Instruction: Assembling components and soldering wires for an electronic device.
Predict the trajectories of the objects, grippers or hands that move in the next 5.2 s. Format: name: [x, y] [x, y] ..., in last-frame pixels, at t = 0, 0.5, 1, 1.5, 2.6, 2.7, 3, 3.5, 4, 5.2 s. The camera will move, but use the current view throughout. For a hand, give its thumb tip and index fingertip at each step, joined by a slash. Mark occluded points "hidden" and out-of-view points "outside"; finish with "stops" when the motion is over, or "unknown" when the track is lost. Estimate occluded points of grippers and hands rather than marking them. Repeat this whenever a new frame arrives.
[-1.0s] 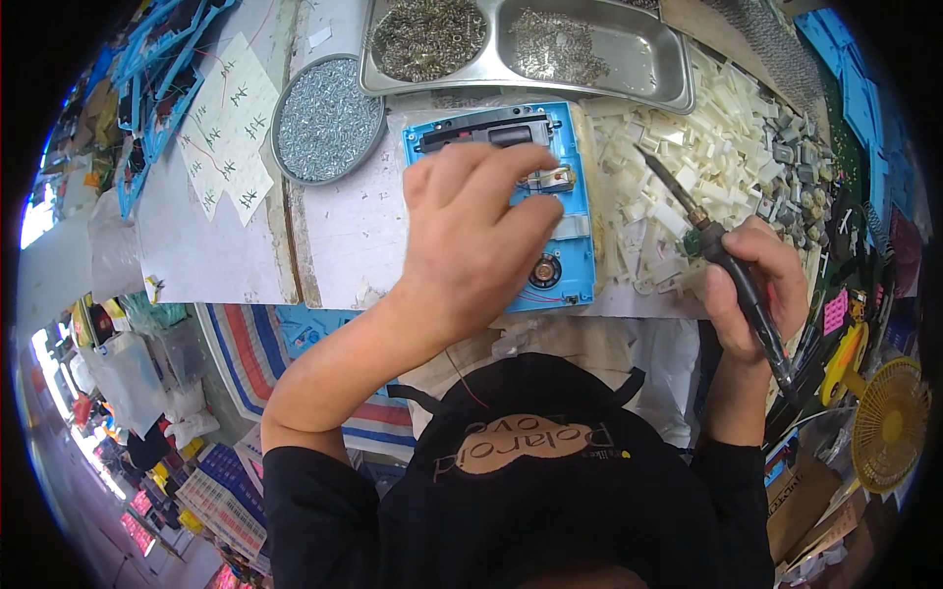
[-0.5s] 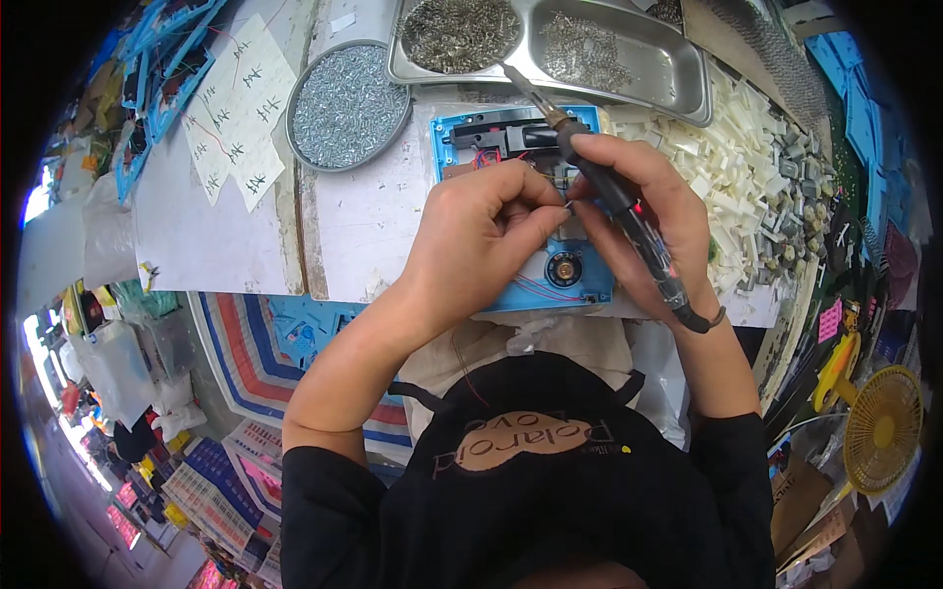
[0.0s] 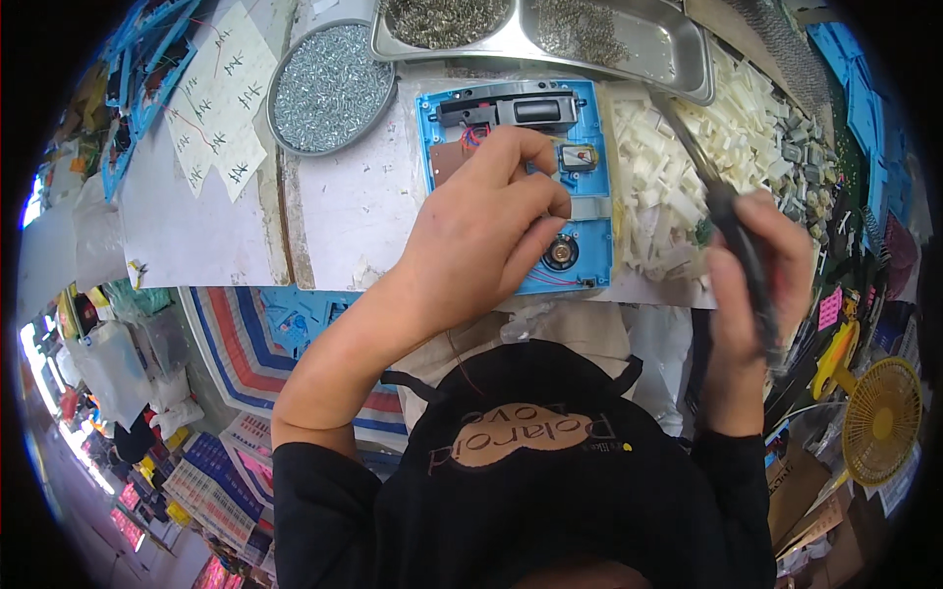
black-handled soldering iron: [728, 218] [687, 288] [678, 282] [697, 261] [701, 280] [701, 281] [700, 280] [696, 279] [691, 282] [735, 306]
left hand: [549, 218]/[553, 204] [537, 230]/[545, 221] [540, 231]/[547, 221] [537, 236]/[549, 222] [539, 234]/[547, 222] [539, 234]/[547, 221] [538, 234]/[545, 222] [537, 233]/[545, 221] [537, 239]/[549, 226] [533, 241]/[544, 233]
right hand: [699, 255]/[736, 201] [676, 306]/[677, 266] [666, 298]/[662, 261] [692, 271]/[686, 236] [689, 296]/[690, 253] [691, 296]/[693, 252] [690, 299]/[693, 250] [684, 298]/[689, 254] [680, 298]/[681, 257] [737, 323]/[748, 281]

